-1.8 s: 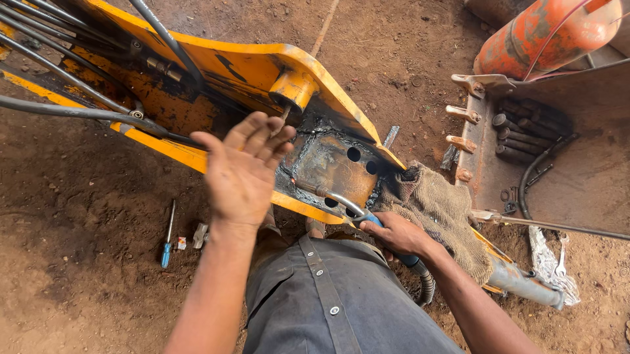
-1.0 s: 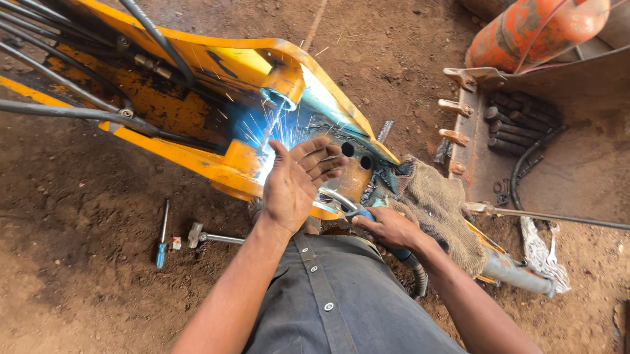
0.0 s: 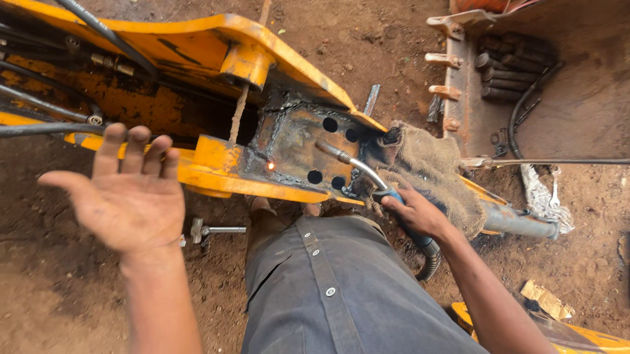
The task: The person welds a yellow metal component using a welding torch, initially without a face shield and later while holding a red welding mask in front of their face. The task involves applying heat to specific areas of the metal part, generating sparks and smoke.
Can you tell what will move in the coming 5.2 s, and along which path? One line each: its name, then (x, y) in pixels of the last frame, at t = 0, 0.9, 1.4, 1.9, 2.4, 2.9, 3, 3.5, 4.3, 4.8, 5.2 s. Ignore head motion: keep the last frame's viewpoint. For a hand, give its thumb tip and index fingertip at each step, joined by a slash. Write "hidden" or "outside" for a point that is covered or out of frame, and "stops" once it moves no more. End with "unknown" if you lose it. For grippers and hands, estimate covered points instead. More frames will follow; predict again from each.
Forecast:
blue-handled MIG welding torch: (387, 194) (364, 201) (361, 202) (358, 198) (360, 198) (376, 172) (373, 168) (360, 154) stops
left hand: (34, 179)/(122, 141) (86, 131)/(166, 107) (229, 112)/(292, 110) (271, 128)/(326, 134) (211, 109)/(283, 108) (120, 103)/(205, 81) (126, 105)/(209, 82) (161, 86)/(242, 73) (257, 85)/(322, 91) (215, 74)/(291, 73) (161, 75)/(234, 59)
right hand: (382, 199)/(391, 211) (357, 207)/(365, 215) (353, 209)/(364, 218) (351, 207)/(361, 216) (354, 206)/(360, 213) (369, 178)/(375, 190) (367, 173)/(373, 186) (356, 157)/(365, 174) (354, 156)/(362, 172) stops

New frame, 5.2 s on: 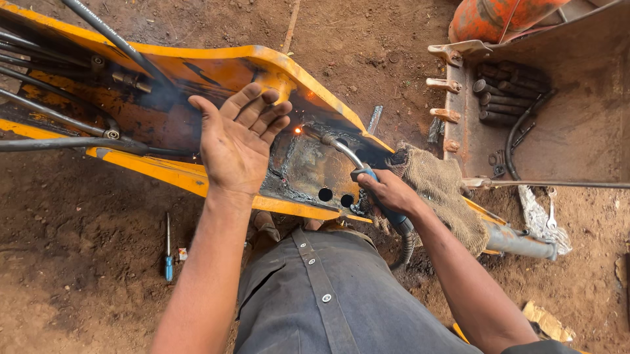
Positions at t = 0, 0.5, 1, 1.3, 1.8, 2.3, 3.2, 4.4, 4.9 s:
blue-handled MIG welding torch: (364, 172) (360, 170) (358, 168) (368, 171) (392, 185) (387, 198) (358, 201) (362, 210) (356, 202)
left hand: (190, 100)/(256, 87) (201, 102)/(267, 92) (264, 108)/(323, 109) (244, 108)/(307, 103) (202, 105)/(264, 90) (183, 77)/(257, 74) (264, 88)/(320, 105) (218, 56)/(283, 71) (217, 55)/(282, 70)
right hand: (360, 175)/(365, 191) (354, 172)/(362, 190) (354, 171)/(356, 184) (363, 174)/(366, 187) (386, 189)/(392, 204) (379, 201)/(382, 212) (348, 202)/(352, 212) (353, 211)/(356, 224) (346, 203)/(348, 206)

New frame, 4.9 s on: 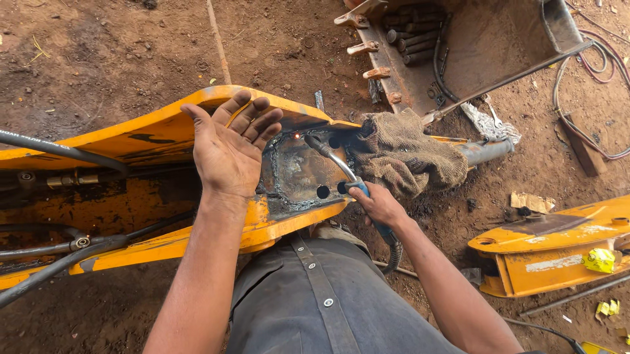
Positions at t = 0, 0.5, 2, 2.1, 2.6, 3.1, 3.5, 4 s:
blue-handled MIG welding torch: (357, 185) (349, 182) (379, 198) (384, 201) (397, 201) (413, 184) (410, 182) (407, 185)
left hand: (182, 107)/(247, 94) (231, 113)/(289, 112) (39, 190)/(110, 170) (27, 223)/(89, 202) (171, 324)/(177, 322) (277, 312)/(267, 318) (278, 307)/(269, 310) (279, 303)/(275, 308)
right hand: (350, 190)/(351, 192) (342, 185)/(350, 194) (372, 202)/(376, 210) (377, 205)/(380, 214) (393, 207)/(397, 215) (410, 187)/(414, 195) (409, 187)/(413, 195) (406, 191)/(409, 195)

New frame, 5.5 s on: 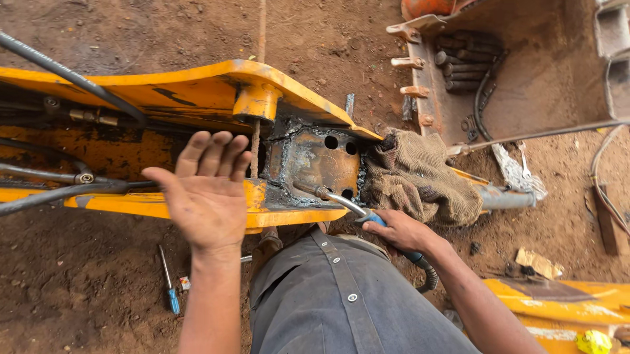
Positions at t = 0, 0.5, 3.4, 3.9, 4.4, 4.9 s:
blue-handled MIG welding torch: (370, 217) (377, 220) (498, 316) (481, 320) (425, 234) (383, 200)
left hand: (144, 173)/(203, 134) (108, 167)/(169, 138) (390, 255)/(385, 255) (378, 265)/(375, 261) (398, 310)/(390, 292) (224, 276)/(218, 279)
right hand: (364, 225)/(369, 227) (370, 227)/(375, 229) (475, 322)/(479, 290) (463, 321)/(466, 294) (408, 239)/(414, 230) (378, 213)/(384, 191)

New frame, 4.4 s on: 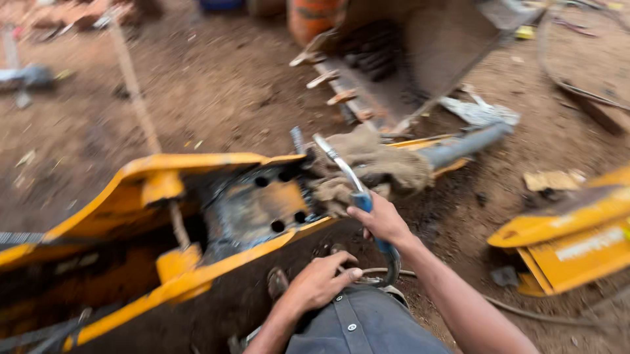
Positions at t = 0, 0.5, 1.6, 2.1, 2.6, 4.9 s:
blue-handled MIG welding torch: (361, 199) (320, 190) (352, 257) (441, 189) (423, 192) hidden
left hand: (358, 273)/(355, 263) (238, 328)/(237, 334) (238, 314)/(236, 327) (262, 304)/(258, 310) (278, 308)/(272, 314) unknown
right hand: (348, 210)/(354, 200) (320, 203)/(319, 183) (342, 275)/(347, 255) (416, 190)/(427, 185) (404, 201)/(407, 194) outside

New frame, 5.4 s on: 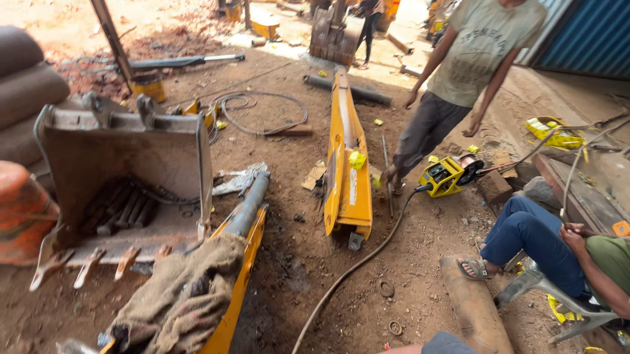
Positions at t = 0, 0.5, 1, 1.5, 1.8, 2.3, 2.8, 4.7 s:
right hand: (587, 239)/(566, 235) outside outside outside outside outside outside unknown

